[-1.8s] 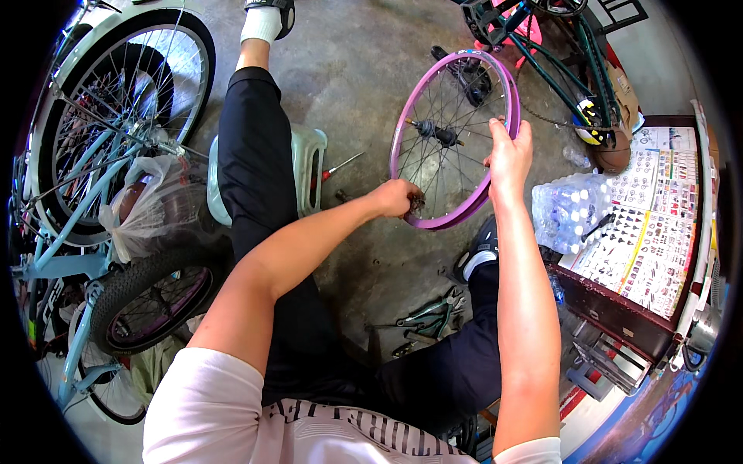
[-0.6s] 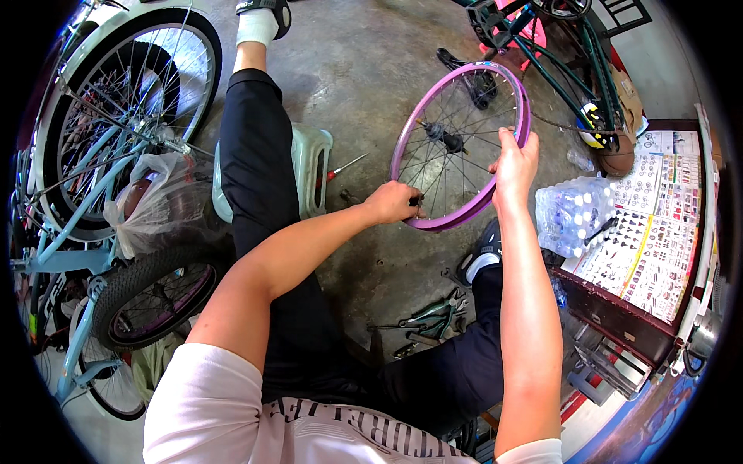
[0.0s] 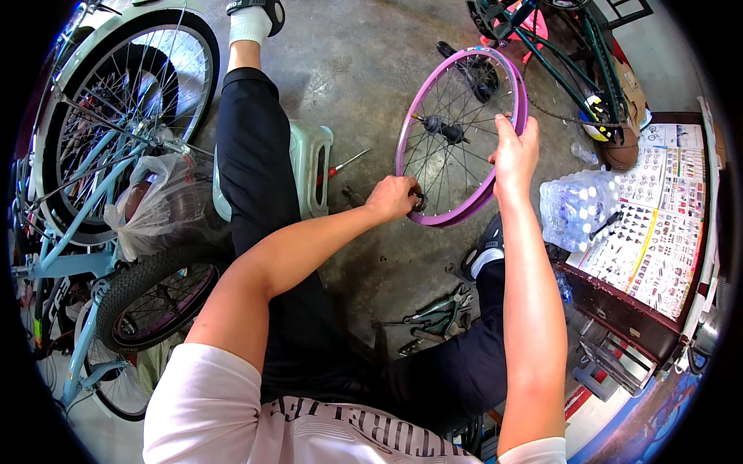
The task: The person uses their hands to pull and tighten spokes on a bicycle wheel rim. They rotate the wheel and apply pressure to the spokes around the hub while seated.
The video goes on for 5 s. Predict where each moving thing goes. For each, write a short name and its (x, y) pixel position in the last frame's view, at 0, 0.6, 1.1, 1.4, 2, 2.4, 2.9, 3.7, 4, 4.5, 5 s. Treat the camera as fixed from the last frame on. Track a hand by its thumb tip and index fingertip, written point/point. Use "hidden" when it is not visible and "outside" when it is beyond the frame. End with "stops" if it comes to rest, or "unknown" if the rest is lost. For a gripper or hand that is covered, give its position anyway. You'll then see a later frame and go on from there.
purple spoked bicycle wheel: (460, 137) (456, 134) (460, 137) (459, 135) (457, 132) (456, 130) (455, 130) (452, 124) stops
round metal spoke wrench: (417, 198) (417, 195) (418, 194) (419, 198) (400, 169) (406, 190) (406, 192) (407, 186) (406, 181) (415, 183) (438, 196)
left hand: (413, 198)/(415, 190) (422, 211)/(418, 196) (423, 209)/(420, 198) (416, 202)/(422, 194) (396, 173)/(402, 165) (403, 191)/(414, 184) (401, 193)/(414, 186) (401, 186)/(405, 179) (403, 183)/(401, 177) (416, 189)/(414, 180) (446, 202)/(450, 195)
right hand: (500, 115)/(506, 119) (493, 109)/(500, 116) (504, 112)/(510, 118) (501, 111)/(507, 118) (496, 104)/(502, 109) (494, 102)/(499, 112) (490, 99)/(496, 108) (485, 80)/(494, 91) (487, 77)/(494, 86) (492, 72)/(499, 83) (484, 111)/(507, 103)

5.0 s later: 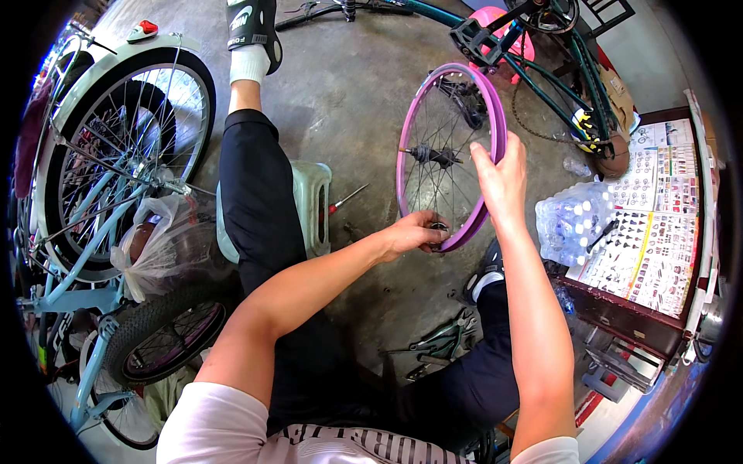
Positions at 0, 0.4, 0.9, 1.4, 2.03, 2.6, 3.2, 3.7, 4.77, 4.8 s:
round metal spoke wrench: (437, 229) (439, 232) (444, 230) (450, 236) (457, 235) (460, 234) (462, 236) (459, 241) (458, 233) (458, 233)
left hand: (445, 235)/(448, 227) (451, 231)/(452, 228) (437, 232)/(446, 224) (444, 232)/(457, 226) (451, 229)/(461, 224) (453, 236)/(465, 226) (457, 231)/(459, 230) (464, 233)/(457, 232) (454, 237)/(455, 232) (453, 237)/(455, 232)
right hand: (478, 146)/(500, 134) (478, 147)/(489, 141) (482, 146)/(491, 141) (486, 155)/(494, 146) (488, 156)/(495, 141) (496, 161)/(502, 146) stops

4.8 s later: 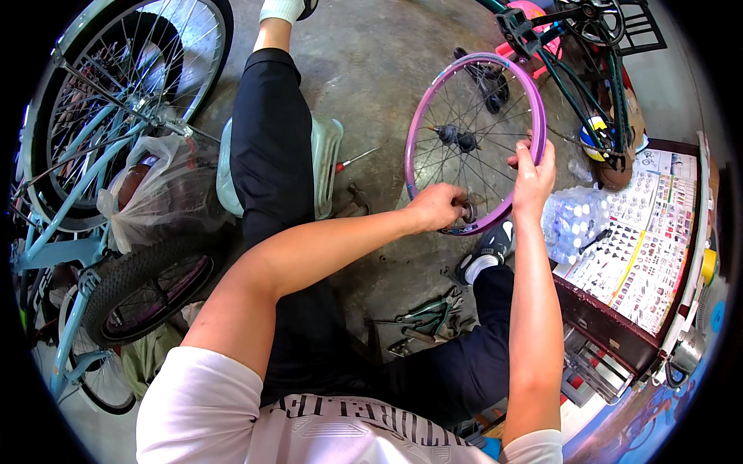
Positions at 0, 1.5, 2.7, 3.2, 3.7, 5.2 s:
round metal spoke wrench: (467, 211) (463, 212) (465, 212) (446, 214) (451, 211) (454, 216)
left hand: (462, 214)/(463, 210) (453, 206)/(460, 201) (465, 212)/(464, 209) (444, 213)/(445, 208) (442, 213)/(445, 209) (451, 215)/(454, 216)

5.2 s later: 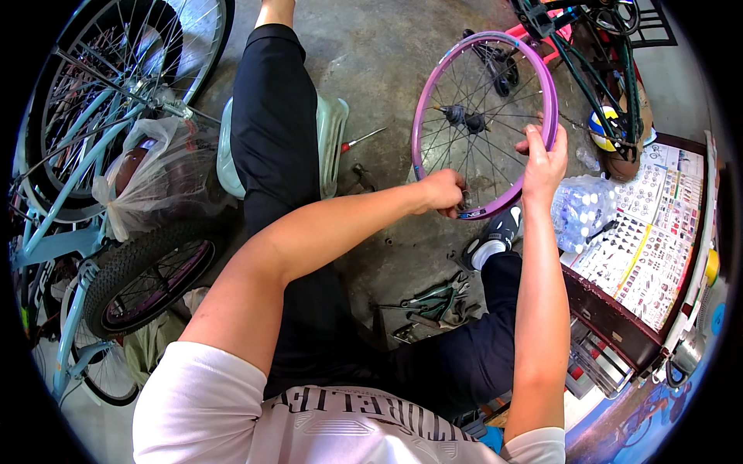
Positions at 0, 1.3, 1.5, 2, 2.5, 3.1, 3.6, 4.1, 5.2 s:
left hand: (461, 198)/(463, 200) (473, 207)/(468, 207) (470, 203)/(465, 205) (462, 202)/(465, 205) (466, 202)/(467, 200) (456, 202)/(458, 202) (471, 207)/(473, 206) (448, 196)/(451, 192) (475, 211)/(461, 211)

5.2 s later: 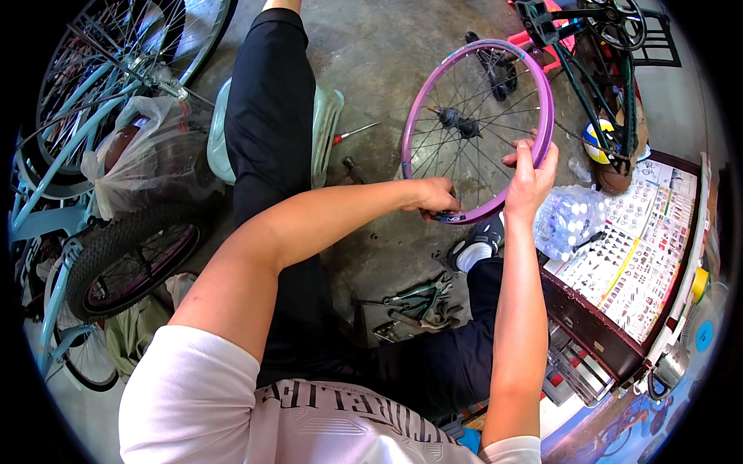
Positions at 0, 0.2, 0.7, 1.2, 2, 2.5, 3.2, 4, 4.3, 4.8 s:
round metal spoke wrench: (447, 210) (446, 210) (453, 203) (450, 207) (451, 198) (452, 207) (429, 172) (434, 191) stops
left hand: (464, 211)/(449, 210) (451, 206)/(450, 207) (449, 205)/(452, 203) (460, 208)/(458, 202) (443, 202)/(450, 197) (460, 207)/(459, 205) (426, 171)/(431, 165) (431, 188)/(441, 184) stops
right hand: (524, 143)/(532, 132) (522, 144)/(531, 133) (522, 144)/(529, 131) (513, 135)/(521, 124) (521, 139)/(530, 126) (508, 134)/(517, 119) (522, 115)/(528, 109) (522, 110)/(525, 105) (522, 112)/(524, 111) (519, 111)/(521, 111)

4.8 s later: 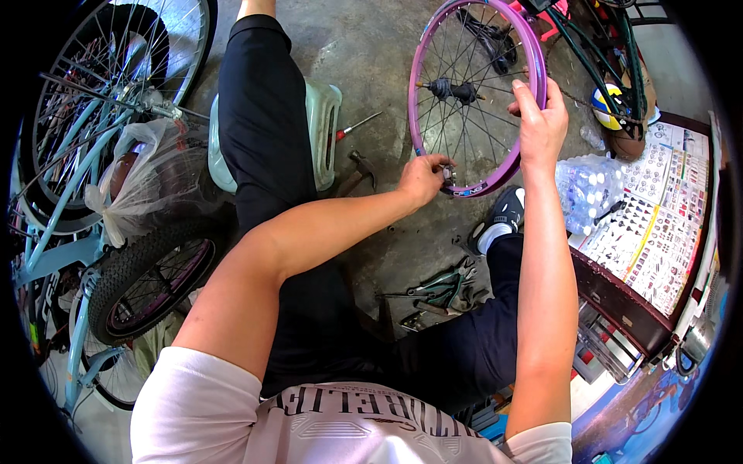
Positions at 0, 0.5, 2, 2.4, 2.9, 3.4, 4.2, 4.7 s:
left hand: (444, 173)/(451, 167) (452, 176)/(456, 167) (454, 175)/(451, 168) (453, 177)/(450, 169) (455, 178)/(454, 170) (464, 174)/(459, 166) (456, 174)/(450, 163) (438, 172)/(443, 166)

